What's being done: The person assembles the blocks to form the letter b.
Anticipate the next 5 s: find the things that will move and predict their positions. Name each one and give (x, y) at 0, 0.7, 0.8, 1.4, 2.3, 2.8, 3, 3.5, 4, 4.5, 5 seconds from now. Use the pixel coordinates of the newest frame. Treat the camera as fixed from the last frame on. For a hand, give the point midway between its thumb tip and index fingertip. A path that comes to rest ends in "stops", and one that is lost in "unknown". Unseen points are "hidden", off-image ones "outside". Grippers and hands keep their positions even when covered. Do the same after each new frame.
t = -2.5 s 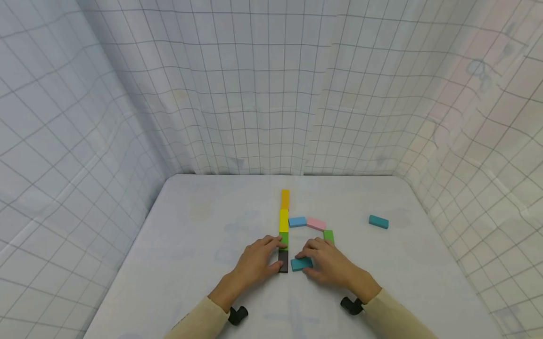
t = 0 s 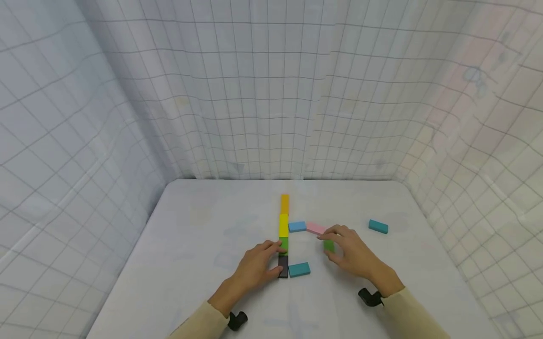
teal block: (378, 226) (378, 226) (378, 226) (378, 226) (378, 226) (375, 225) (374, 227) (373, 230) (372, 233) (368, 236) (362, 236)
right hand: (312, 247) (336, 232) (338, 231) (353, 228) (364, 226) (362, 228) (361, 229) (361, 231) (358, 233) (353, 238) (348, 238)

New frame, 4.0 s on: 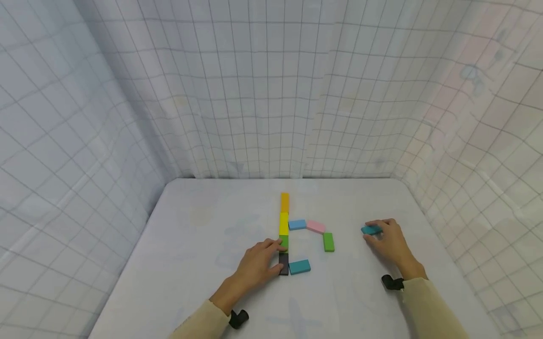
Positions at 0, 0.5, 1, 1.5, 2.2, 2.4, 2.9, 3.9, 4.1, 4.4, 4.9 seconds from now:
teal block: (372, 230) (368, 233) (362, 233) (355, 236) (342, 244) (338, 247) (329, 254) (321, 261) stops
right hand: (357, 231) (353, 235) (348, 236) (341, 239) (328, 247) (325, 251) (317, 258) (308, 263) stops

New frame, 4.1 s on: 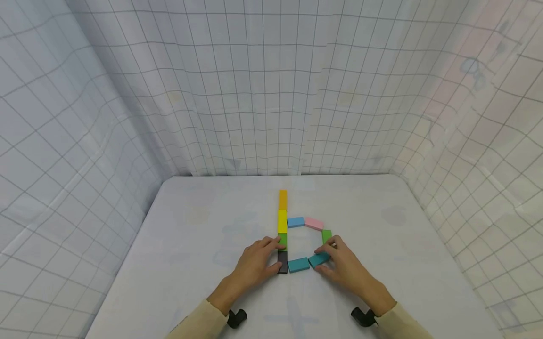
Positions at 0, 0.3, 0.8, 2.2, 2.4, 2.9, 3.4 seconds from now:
right hand: (307, 261) (307, 259) (308, 258) (316, 245) stops

